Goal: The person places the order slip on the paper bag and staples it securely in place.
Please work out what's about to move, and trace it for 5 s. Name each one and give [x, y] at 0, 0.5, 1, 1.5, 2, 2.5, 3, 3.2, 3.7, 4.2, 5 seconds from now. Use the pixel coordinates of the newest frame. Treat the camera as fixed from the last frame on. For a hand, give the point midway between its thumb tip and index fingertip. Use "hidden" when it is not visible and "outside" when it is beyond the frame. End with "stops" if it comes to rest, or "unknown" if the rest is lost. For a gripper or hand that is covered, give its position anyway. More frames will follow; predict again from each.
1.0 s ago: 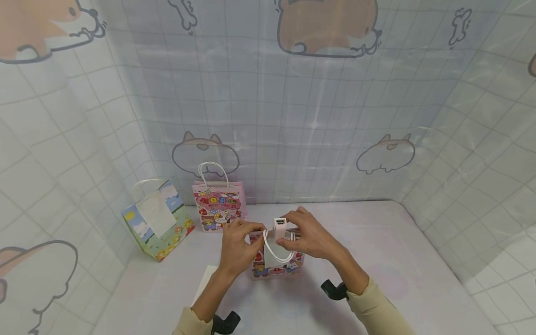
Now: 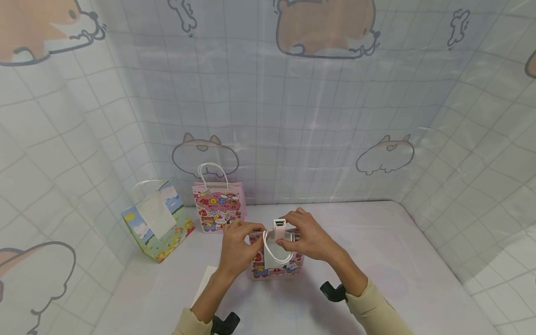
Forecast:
left hand: [258, 236] [262, 237] [267, 240] stops

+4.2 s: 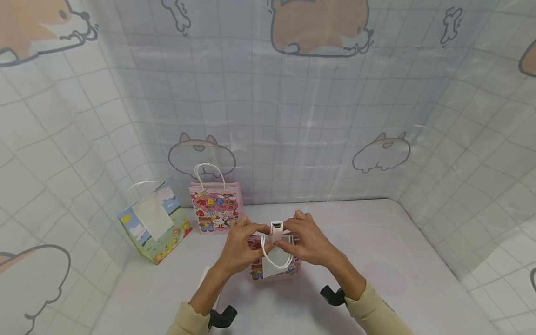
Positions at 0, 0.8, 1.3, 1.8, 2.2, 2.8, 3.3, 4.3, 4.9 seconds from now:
small pink stapler: [276, 231] [276, 230] [278, 229] [284, 222] [298, 212] [312, 218] [316, 237] [318, 269] [321, 266]
white order slip: [274, 259] [275, 255] [275, 254] [275, 252] [273, 251] [269, 250] stops
left hand: [265, 242] [265, 241] [261, 240] [254, 241] [251, 240] [246, 239] stops
right hand: [269, 244] [268, 242] [268, 241] [274, 232] [287, 221] [302, 225] [309, 245] [315, 271] [321, 264]

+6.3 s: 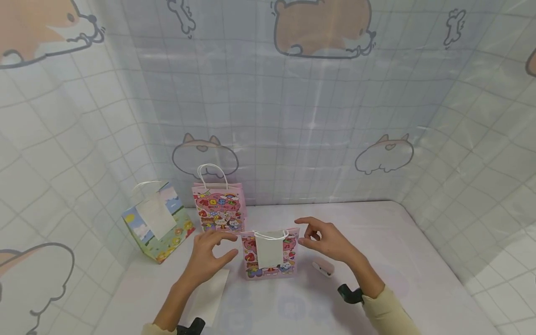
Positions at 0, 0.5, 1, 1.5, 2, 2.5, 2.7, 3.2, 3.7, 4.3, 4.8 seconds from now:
pink cartoon paper bag: [271, 254] [271, 254] [272, 254] [283, 250] [299, 231] [315, 219] [322, 216] [331, 213] [331, 213] [329, 212] [321, 213]
white order slip: [270, 250] [270, 250] [272, 250] [284, 243] [300, 227] [315, 213] [322, 210] [331, 206] [331, 207] [330, 206] [321, 214]
left hand: [228, 247] [211, 259] [206, 273] stops
right hand: [290, 234] [286, 235] [288, 235] [298, 226] [317, 213] [334, 206] [339, 204] [351, 203] [351, 203] [342, 193] [310, 192]

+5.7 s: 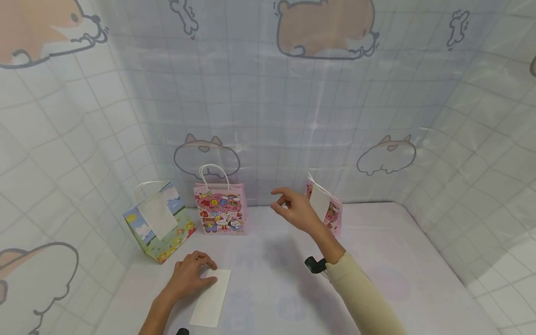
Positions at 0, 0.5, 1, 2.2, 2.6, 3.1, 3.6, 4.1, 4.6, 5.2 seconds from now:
pink cartoon paper bag: [221, 208] [221, 208] [221, 208] [220, 212] [222, 213] [229, 217] [239, 224] [252, 232] [263, 240] [269, 242]
white order slip: [210, 298] [210, 298] [210, 298] [210, 298] [210, 298] [214, 300] [217, 294] [231, 275] [246, 263] [260, 253]
left hand: [207, 278] [207, 277] [208, 278] [207, 279] [207, 279] [206, 275] [212, 267] [218, 259] [230, 253] [244, 248]
right hand: [264, 201] [251, 200] [240, 199] [231, 199] [232, 201] [240, 205] [252, 212] [266, 220] [280, 225] [287, 228]

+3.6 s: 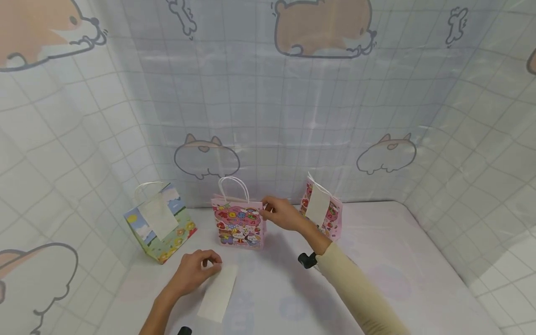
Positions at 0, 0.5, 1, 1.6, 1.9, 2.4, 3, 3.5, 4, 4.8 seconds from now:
pink cartoon paper bag: [240, 223] [252, 232] [263, 239] [269, 242] [271, 242] [271, 247] stops
white order slip: [218, 293] [231, 274] [246, 262] [259, 252] [263, 248] [268, 244] stops
left hand: [212, 267] [218, 258] [230, 253] [243, 248] [247, 244] [254, 236] [254, 231] [254, 230] stops
right hand: [252, 212] [265, 220] [280, 225] [287, 227] [288, 229] stops

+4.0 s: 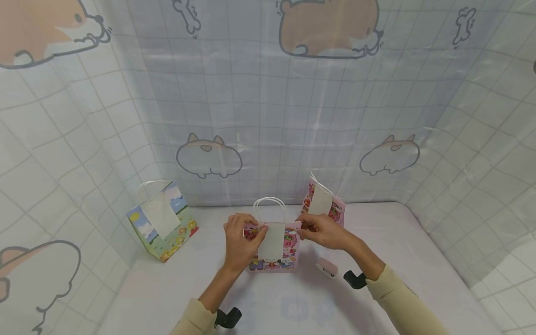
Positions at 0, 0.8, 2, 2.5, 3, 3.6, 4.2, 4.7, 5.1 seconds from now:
small pink stapler: [327, 268] [327, 268] [327, 268] [326, 269] [326, 271] [328, 277] [328, 278] stops
right hand: [290, 233] [290, 233] [317, 260] [318, 266] [317, 269] [323, 277] [324, 279] [323, 277] [323, 282]

